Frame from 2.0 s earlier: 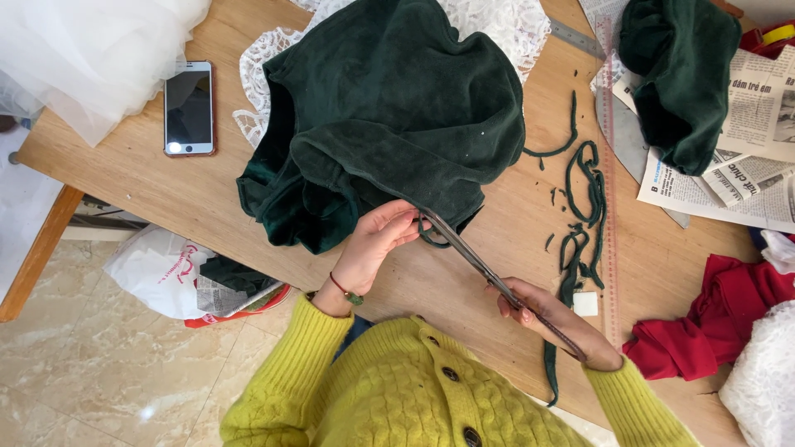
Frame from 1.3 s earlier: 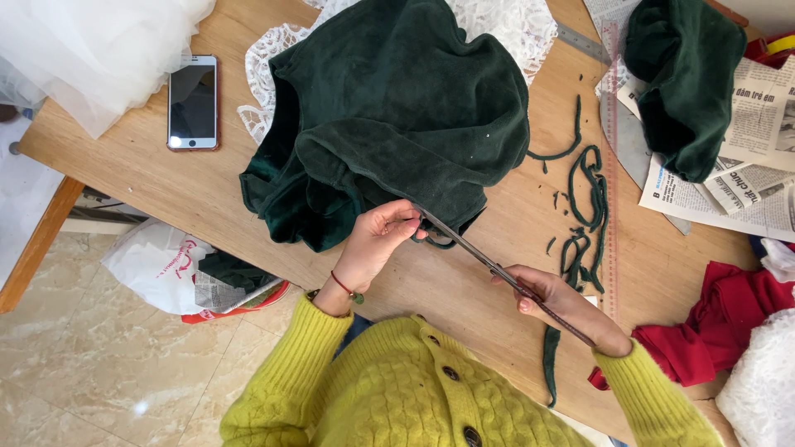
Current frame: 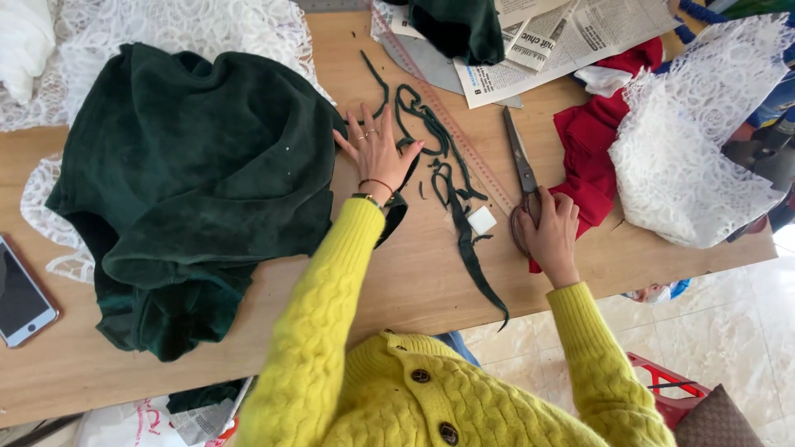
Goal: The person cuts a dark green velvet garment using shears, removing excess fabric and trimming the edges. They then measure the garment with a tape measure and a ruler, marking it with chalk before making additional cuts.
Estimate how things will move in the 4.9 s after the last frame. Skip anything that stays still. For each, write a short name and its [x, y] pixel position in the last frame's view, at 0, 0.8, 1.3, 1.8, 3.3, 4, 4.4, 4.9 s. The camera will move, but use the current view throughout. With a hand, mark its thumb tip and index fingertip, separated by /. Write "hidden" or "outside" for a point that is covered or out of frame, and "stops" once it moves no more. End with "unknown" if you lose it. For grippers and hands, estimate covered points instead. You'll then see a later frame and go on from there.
white square tailor's chalk: [482, 220] [516, 179] stops
bunch of green velvet scraps: [441, 168] [437, 233] [408, 237] [397, 234] [371, 244] [272, 347] [145, 441] outside
left hand: [421, 144]/[386, 106] [427, 237]/[431, 228] [412, 286]/[353, 234] [419, 259]/[363, 205] [379, 249]/[361, 215] [259, 354]/[255, 341] [151, 436]/[126, 439] [143, 413]/[113, 422]
right hand: [521, 215]/[541, 193] [520, 180]/[534, 170] [432, 244]/[469, 196] [373, 197]/[354, 198] [365, 232]/[354, 227] [336, 287]/[323, 286] [328, 302]/[320, 296] [284, 311]/[290, 289]

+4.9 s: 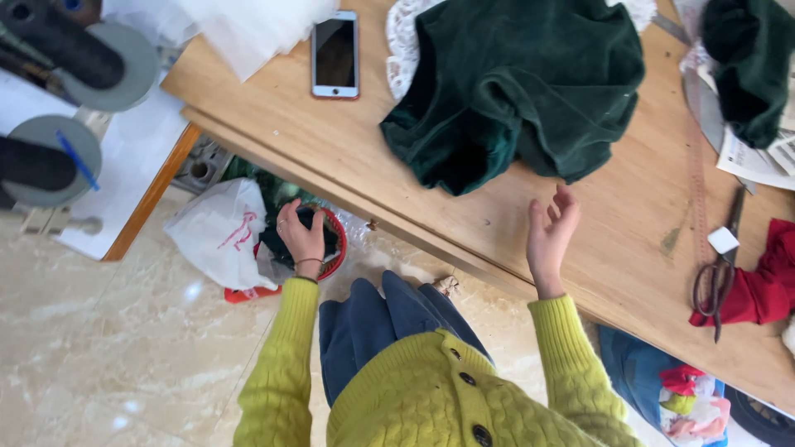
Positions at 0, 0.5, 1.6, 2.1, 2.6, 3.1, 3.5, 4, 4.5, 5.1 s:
dark green velvet garment: [515, 87] [534, 84] [531, 100] [532, 97] [533, 95] [535, 92] [525, 100] [519, 111] [548, 97] [569, 105]
left hand: [320, 212]/[298, 202] [487, 142]/[449, 113] [416, 181]/[414, 157] unknown
right hand: [533, 202]/[559, 187] [714, 127]/[721, 105] [583, 228]/[581, 211] unknown

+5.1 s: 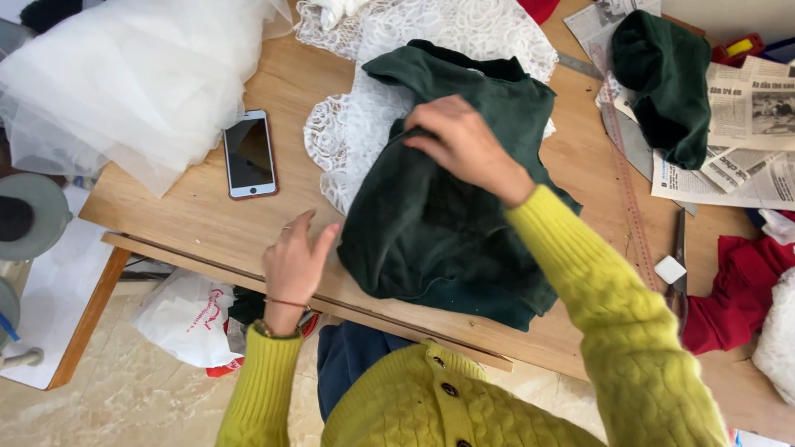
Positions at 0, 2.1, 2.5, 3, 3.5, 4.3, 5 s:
dark green velvet garment: [453, 199] [455, 205] [429, 197] stops
white square tailor's chalk: [670, 269] [670, 269] [670, 269] [668, 263] [671, 276] [616, 290] [615, 261]
clear ruler with red markings: [625, 180] [625, 180] [625, 180] [625, 180] [625, 180] [609, 190] [608, 176]
left hand: [344, 225]/[315, 211] [631, 17]/[609, 26] [593, 196]/[597, 191] [576, 282]/[595, 256] [567, 235]/[576, 203] [560, 295]/[578, 270] [562, 213]/[579, 186]
right hand: [404, 142]/[408, 132] [564, 290]/[555, 258] [570, 322]/[578, 311] [656, 263]/[683, 256] [666, 275]/[677, 276] [612, 288]/[621, 293] [613, 260]/[621, 264]

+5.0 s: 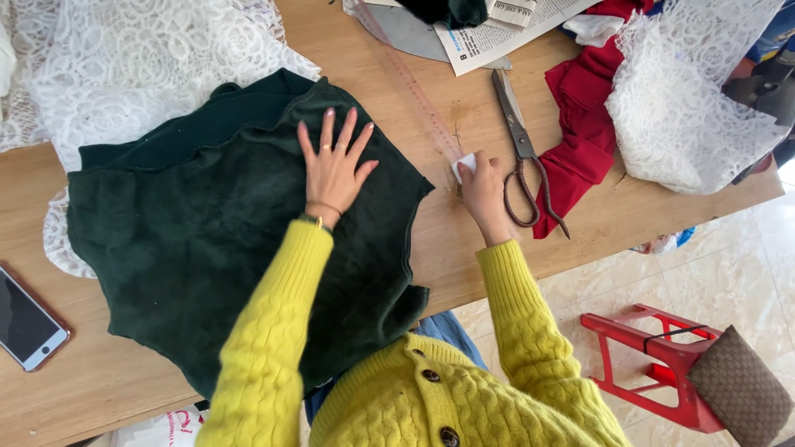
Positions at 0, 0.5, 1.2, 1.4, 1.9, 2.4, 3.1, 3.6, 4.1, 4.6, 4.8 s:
white square tailor's chalk: [463, 166] [516, 317] [518, 327] [510, 322] [465, 198] [383, 117] [444, 202] [395, 143] [476, 226] [517, 303] [557, 225]
clear ruler with red markings: [410, 84] [428, 200] [434, 217] [430, 214] [448, 245] [443, 239] [446, 242] [449, 239] [453, 246] [478, 238] [521, 108]
left hand: [376, 159]/[372, 123] [347, 137]/[342, 132] [395, 164]/[363, 122] [396, 166]/[362, 122] [396, 168]/[362, 125] [395, 166]/[363, 123] [395, 166]/[364, 125] [399, 173]/[362, 125] [399, 172]/[362, 122] [404, 238]/[396, 215] [412, 314]/[391, 255]
right hand: [459, 168]/[470, 165] [512, 315]/[525, 335] [508, 325]/[520, 341] [500, 321]/[522, 337] [460, 210]/[464, 199] [386, 117]/[386, 101] [440, 199]/[435, 193] [396, 144]/[397, 130] [473, 230]/[473, 215] [523, 305]/[515, 304] [574, 219]/[568, 226]

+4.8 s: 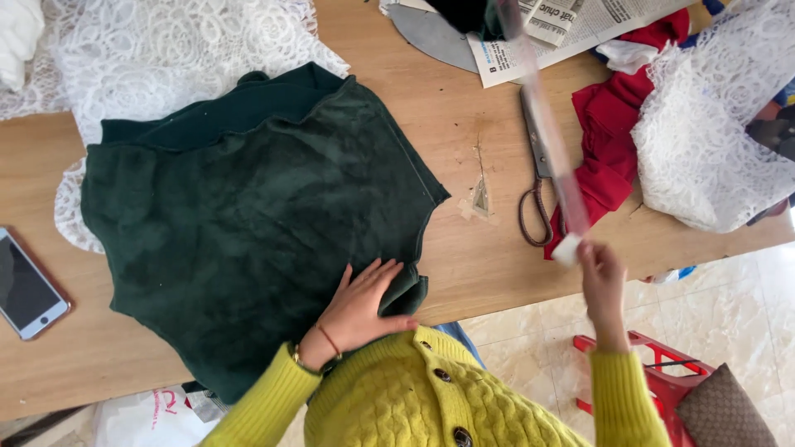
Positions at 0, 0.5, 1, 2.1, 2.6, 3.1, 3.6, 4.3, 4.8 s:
dark green velvet garment: [255, 223] [263, 227] [255, 207] [251, 201] [223, 208] [239, 208] [260, 212] [291, 239] [338, 225]
white square tailor's chalk: [568, 250] [564, 167] stops
clear ruler with red markings: [547, 130] [574, 126] [577, 150] stops
left hand: [418, 326]/[400, 264] [349, 359]/[337, 316] [255, 263]/[251, 255] [142, 254]/[129, 241] [166, 291]/[134, 255] [80, 262]/[90, 258] [108, 268]/[105, 257] [206, 2]/[203, 7] [376, 91]/[378, 92]
right hand: [585, 245]/[579, 251] [573, 165]/[590, 157] [358, 276]/[372, 216] [309, 145]/[324, 136] [268, 228]/[255, 211] [381, 209]/[391, 209] [424, 219]/[437, 216] [462, 227]/[464, 233] [497, 206]/[510, 199]

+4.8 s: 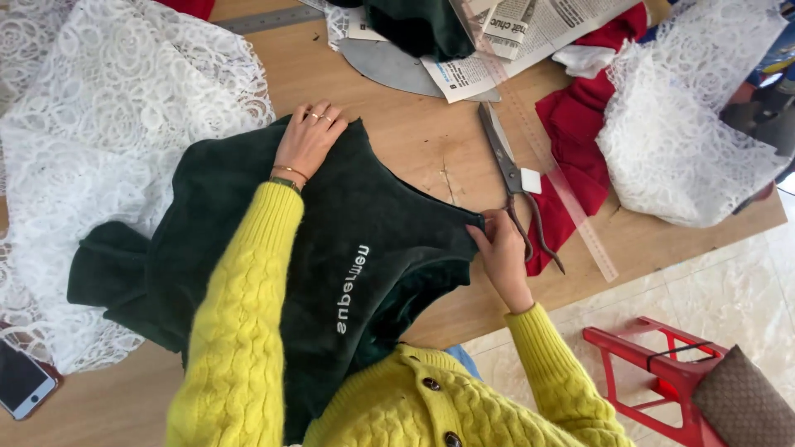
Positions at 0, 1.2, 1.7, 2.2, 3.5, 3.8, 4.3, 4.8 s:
dark green velvet garment: [317, 261] [293, 233] [287, 237] [296, 243] stops
left hand: [337, 124]/[339, 124] [468, 204]/[469, 198] [463, 213]/[457, 205] [427, 227]/[425, 184] [379, 289]/[363, 249] [381, 329]/[362, 289] [382, 326]/[363, 292] [522, 364]/[525, 332]
right hand: [471, 225]/[485, 216] [458, 230]/[465, 227] [469, 236]/[479, 219] [477, 239]/[473, 214] [494, 228]/[494, 207] [458, 263]/[456, 240] [474, 360]/[483, 336] [556, 391]/[565, 368]

